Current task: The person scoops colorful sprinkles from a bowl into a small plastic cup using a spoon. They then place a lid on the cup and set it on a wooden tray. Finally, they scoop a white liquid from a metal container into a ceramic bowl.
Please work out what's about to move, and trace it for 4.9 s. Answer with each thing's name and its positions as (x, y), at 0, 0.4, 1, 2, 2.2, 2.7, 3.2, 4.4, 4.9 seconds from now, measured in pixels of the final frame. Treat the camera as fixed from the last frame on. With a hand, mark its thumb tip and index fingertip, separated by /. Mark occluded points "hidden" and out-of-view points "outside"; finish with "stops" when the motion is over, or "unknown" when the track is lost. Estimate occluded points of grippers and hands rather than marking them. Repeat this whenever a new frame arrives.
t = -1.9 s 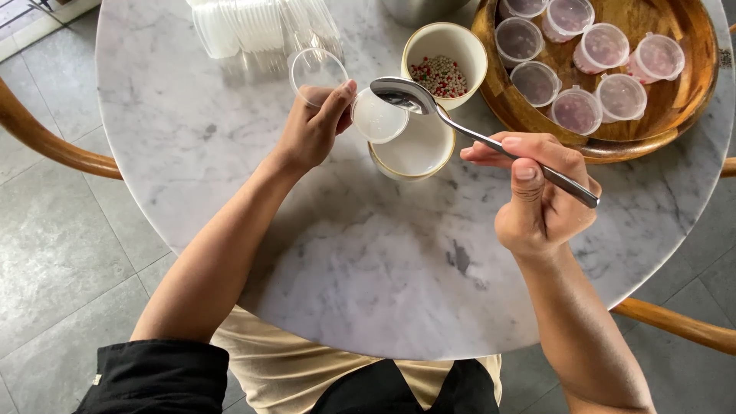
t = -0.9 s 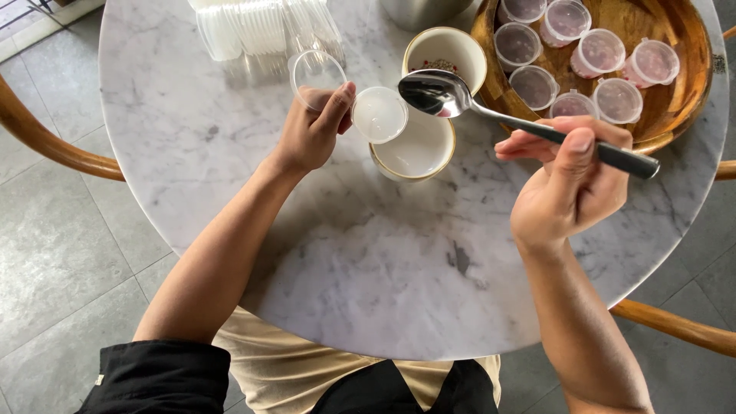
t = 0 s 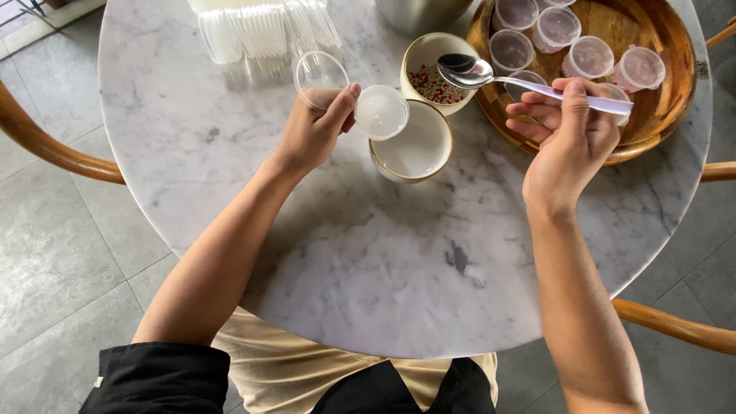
metal spoon: (531, 86) (531, 93) (542, 102) (519, 121) (521, 121) (535, 113) (519, 129) (556, 119) (537, 125)
right hand: (580, 84)/(555, 88) (579, 97)/(559, 97) (615, 100)/(577, 100) (565, 122)/(536, 124) (565, 119)/(540, 122) (596, 118)/(562, 119) (553, 133)/(531, 137) (635, 101)/(597, 113) (590, 123)/(561, 127)

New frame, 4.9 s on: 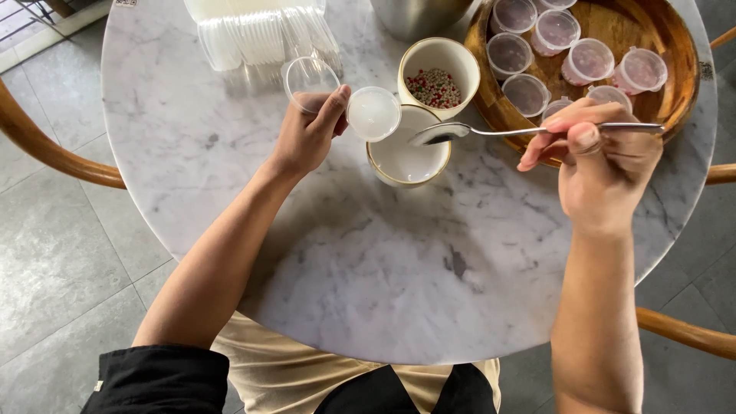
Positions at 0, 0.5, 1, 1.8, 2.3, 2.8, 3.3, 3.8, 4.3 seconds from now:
metal spoon: (532, 130) (569, 101) (544, 92) (488, 103) (492, 102) (510, 92) (495, 106) (481, 109) (478, 107)
left hand: (344, 89)/(329, 133) (343, 90)/(326, 133) (344, 90)/(326, 133) (349, 89)/(345, 136) (350, 91)/(343, 135) (351, 91)/(344, 136) (348, 91)/(330, 135) stops
right hand: (585, 128)/(557, 132) (666, 103)/(626, 105) (591, 90)/(564, 94) (520, 97)/(503, 104) (533, 91)/(512, 101) (566, 88)/(541, 99) (555, 98)/(526, 109) (540, 106)/(514, 111) (538, 116)/(512, 114)

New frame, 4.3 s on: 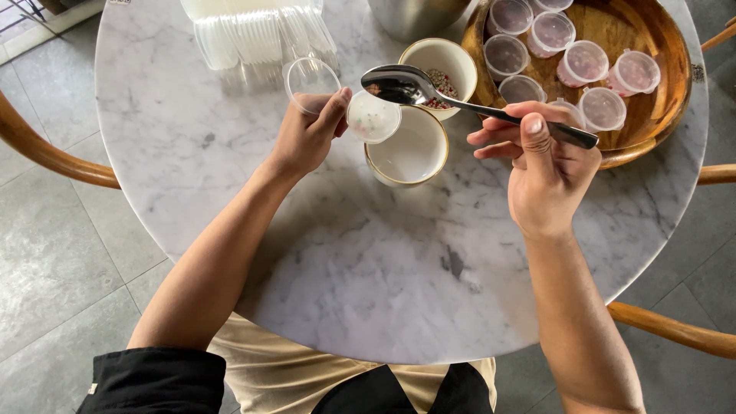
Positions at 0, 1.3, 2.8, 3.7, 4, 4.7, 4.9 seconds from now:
metal spoon: (476, 108) (482, 102) (511, 89) (481, 115) (470, 128) (511, 94) (489, 100)
right hand: (535, 117)/(510, 115) (519, 99)/(498, 103) (557, 91)/(535, 90) (532, 129)/(510, 119) (519, 146)/(499, 134) (545, 95)/(527, 98) (518, 97)/(504, 98)

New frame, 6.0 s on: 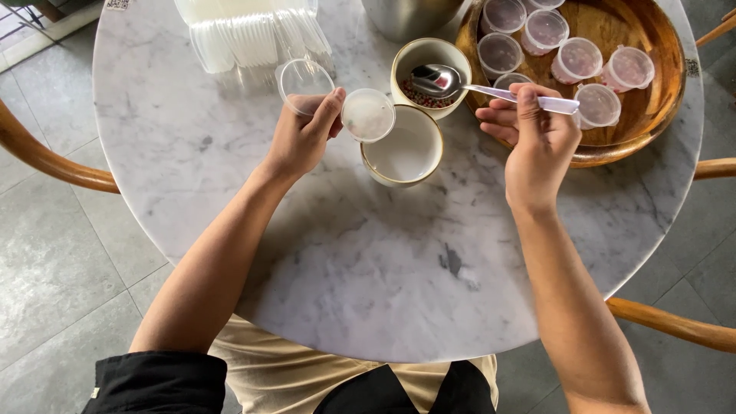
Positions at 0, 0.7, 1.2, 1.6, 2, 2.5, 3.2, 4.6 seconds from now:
metal spoon: (492, 92) (493, 91) (495, 88) (504, 85) (473, 106) (471, 109) (496, 76) (377, 95)
left hand: (341, 91)/(338, 137) (343, 93)/(339, 136) (343, 93)/(338, 135) (340, 92)/(321, 135) (341, 91)/(325, 136) stops
right hand: (532, 87)/(512, 90) (538, 89)/(514, 90) (541, 89)/(517, 88) (562, 81)/(534, 88) (529, 107)/(507, 105) (531, 107)/(505, 109) (532, 55)/(525, 59) (358, 78)/(373, 84)

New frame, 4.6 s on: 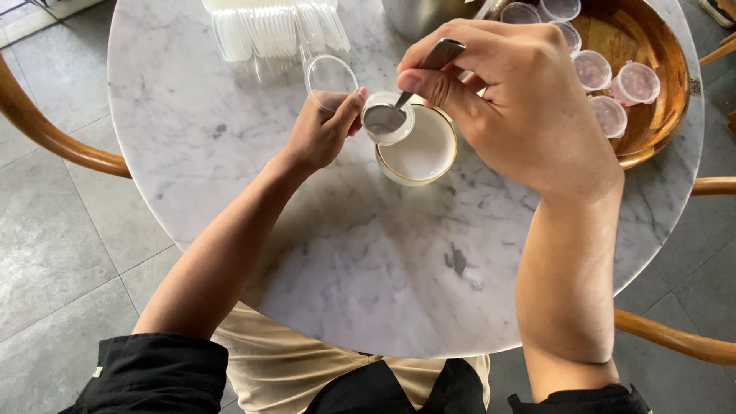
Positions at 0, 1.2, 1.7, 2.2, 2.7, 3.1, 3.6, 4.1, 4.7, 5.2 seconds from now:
metal spoon: (409, 91) (418, 70) (413, 81) (426, 76) (411, 70) (419, 83) (417, 71) (417, 82) (425, 70) (411, 74)
right hand: (393, 72)/(407, 80) (409, 44)/(420, 65) (397, 55)/(410, 69) (417, 45)/(428, 66) (401, 42)/(415, 62) (406, 48)/(423, 72) (405, 43)/(420, 59) (404, 50)/(417, 72) (414, 41)/(429, 63) (403, 47)/(419, 67)

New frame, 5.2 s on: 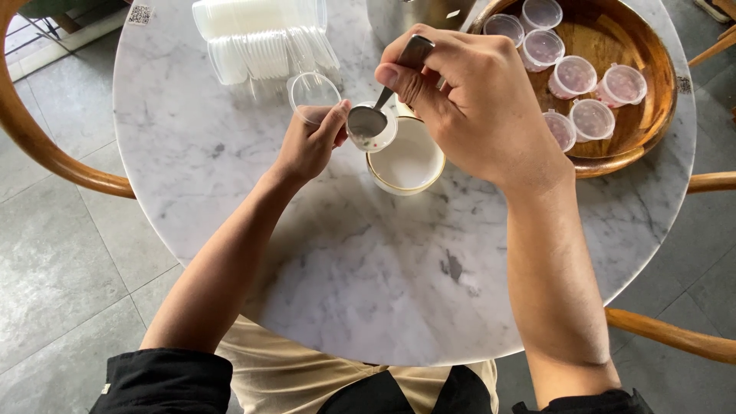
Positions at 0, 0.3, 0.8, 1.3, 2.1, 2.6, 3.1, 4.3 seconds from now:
metal spoon: (386, 92) (400, 89) (390, 91) (395, 96) (393, 93) (401, 89) (391, 84) (390, 88)
right hand: (377, 67)/(393, 85) (388, 60)/(403, 83) (381, 61)/(396, 82) (384, 65)/(398, 89) (382, 62)/(396, 85) (391, 54)/(406, 85) (385, 52)/(397, 74) (386, 58)/(396, 77)

